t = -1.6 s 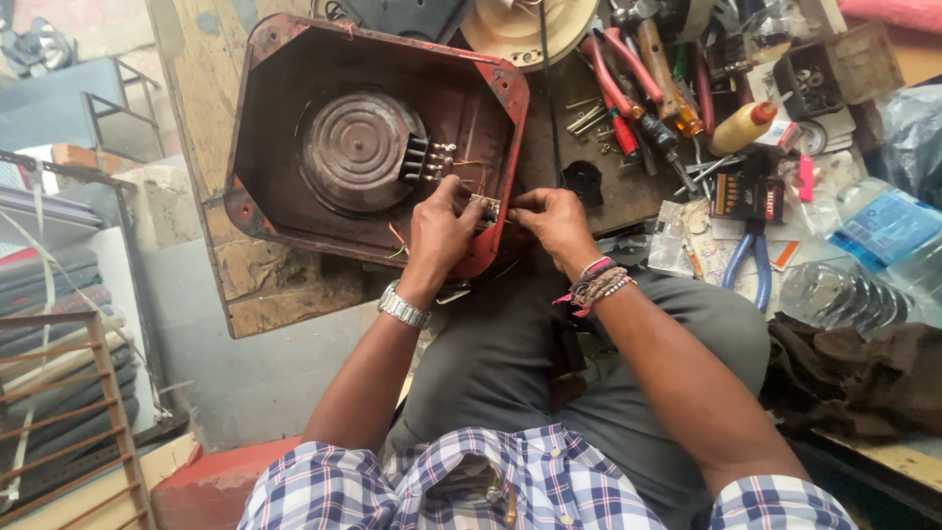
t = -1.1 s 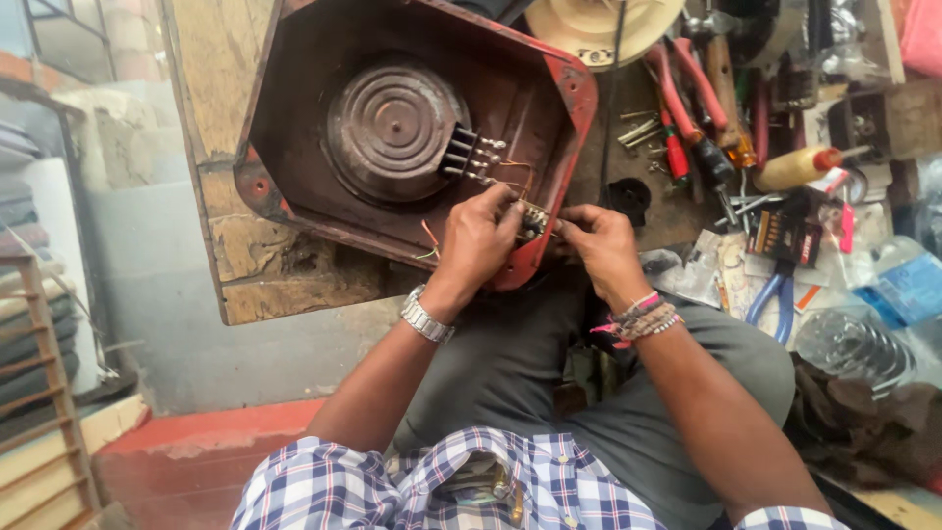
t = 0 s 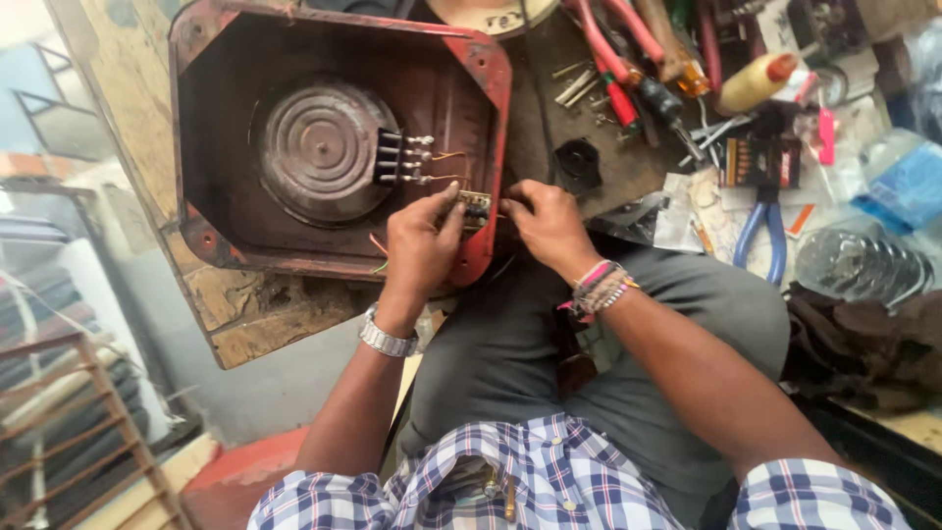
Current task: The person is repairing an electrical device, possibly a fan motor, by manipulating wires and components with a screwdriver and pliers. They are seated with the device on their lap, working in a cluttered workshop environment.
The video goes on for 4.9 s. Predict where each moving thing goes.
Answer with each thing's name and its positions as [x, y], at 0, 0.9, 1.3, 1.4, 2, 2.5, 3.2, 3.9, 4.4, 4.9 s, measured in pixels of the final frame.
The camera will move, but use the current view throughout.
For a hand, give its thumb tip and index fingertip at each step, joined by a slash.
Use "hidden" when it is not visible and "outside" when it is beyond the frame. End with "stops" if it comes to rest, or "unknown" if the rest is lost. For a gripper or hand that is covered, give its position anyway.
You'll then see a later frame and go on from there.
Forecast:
small rotary switch with metal shaft: [474, 208] [474, 192] [481, 187] [481, 186] [485, 190] [484, 188] [483, 182] stops
left hand: [462, 206]/[457, 183] [469, 185]/[463, 170] [508, 233]/[479, 183] [506, 232]/[480, 184] [505, 227]/[500, 172] [506, 227]/[501, 170] [505, 227]/[506, 168] stops
right hand: [508, 202]/[508, 200] [519, 190]/[513, 183] [507, 185]/[509, 180] [507, 186]/[509, 181] [510, 186]/[511, 181] [512, 185]/[510, 180] [512, 189]/[510, 180] [519, 187]/[520, 186] [512, 191]/[516, 190] [508, 188]/[521, 183]

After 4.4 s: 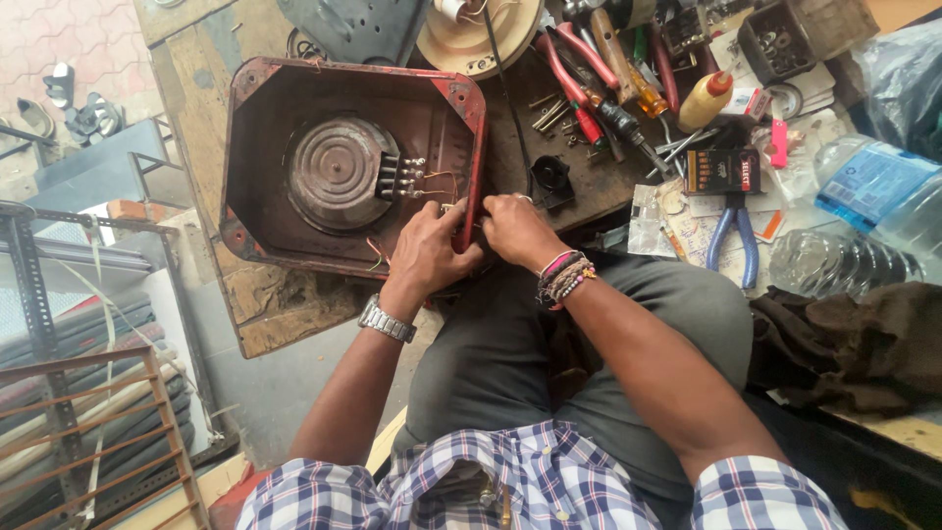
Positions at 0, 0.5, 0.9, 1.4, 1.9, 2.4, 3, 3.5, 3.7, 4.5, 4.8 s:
left hand: [476, 248]/[469, 197] [474, 246]/[469, 199] [474, 248]/[468, 199] [475, 247]/[468, 200] [477, 249]/[468, 198] [476, 248]/[471, 200] [475, 249]/[470, 200] [475, 249]/[470, 201] [476, 249]/[469, 198] [441, 201]/[429, 210] [442, 201]/[437, 208]

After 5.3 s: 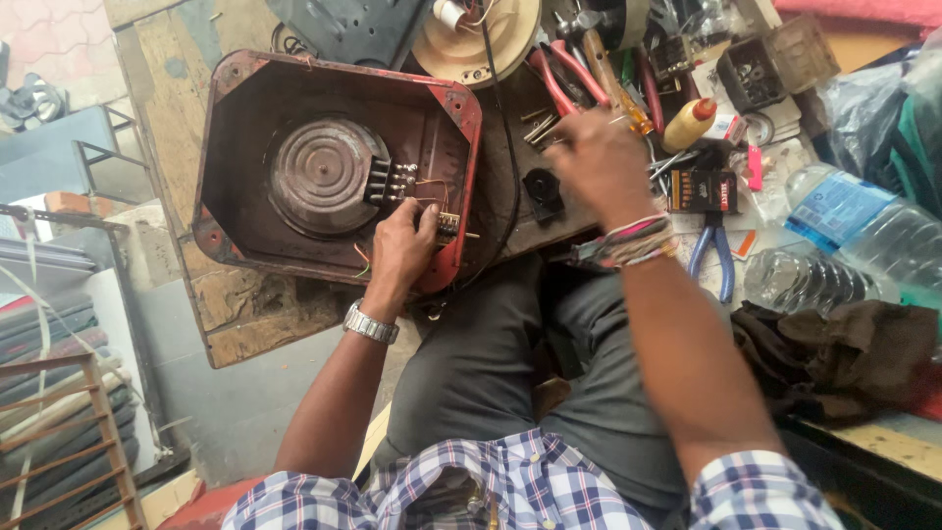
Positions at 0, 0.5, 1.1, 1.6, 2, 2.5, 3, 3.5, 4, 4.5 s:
red-handled pliers: [567, 77] [567, 77] [561, 74] [554, 70] [556, 71] [555, 71] [551, 71] [544, 61] [546, 79] [546, 79]
red-handled screwdriver: [579, 142] [579, 142] [585, 125] [581, 131] [578, 119] [583, 120] [589, 116] [603, 111] stops
amber-handled screwdriver: [636, 118] [614, 116] [591, 114] hidden hidden hidden hidden [618, 92] [616, 90] hidden
wooden-handled hammer: [602, 66] [602, 66] [598, 56] [596, 54] [594, 46] [593, 53] [588, 53] [570, 47] [573, 69] [573, 69]
right hand: [547, 150]/[561, 131] [582, 150]/[605, 63] [596, 128]/[602, 78] [592, 128]/[590, 121] [580, 139]/[579, 135] [591, 144]/[587, 131] [591, 149]/[584, 134] [606, 143]/[599, 132] [598, 134]/[604, 126] [584, 129]/[595, 128]

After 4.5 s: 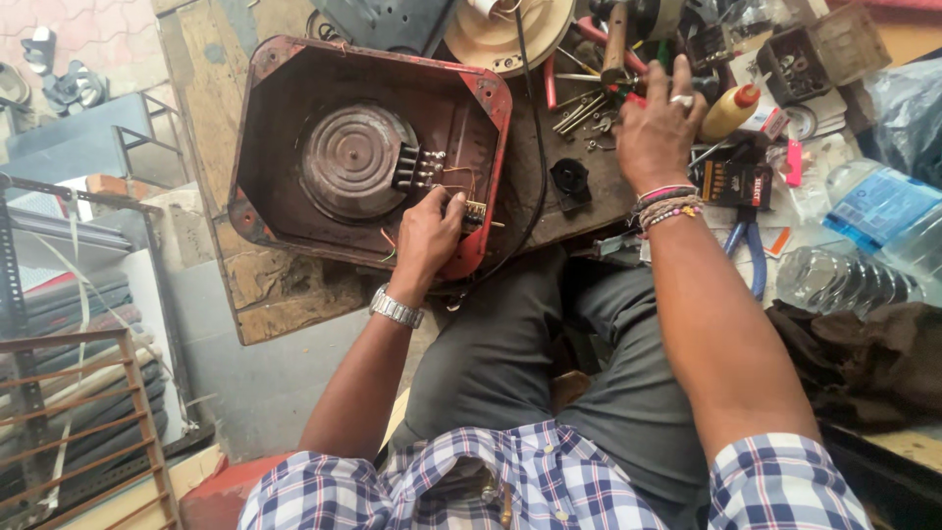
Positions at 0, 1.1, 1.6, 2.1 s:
right hand: [617, 121]/[629, 120] [498, 242]/[515, 233] [494, 241]/[509, 236] [491, 244]/[490, 244]

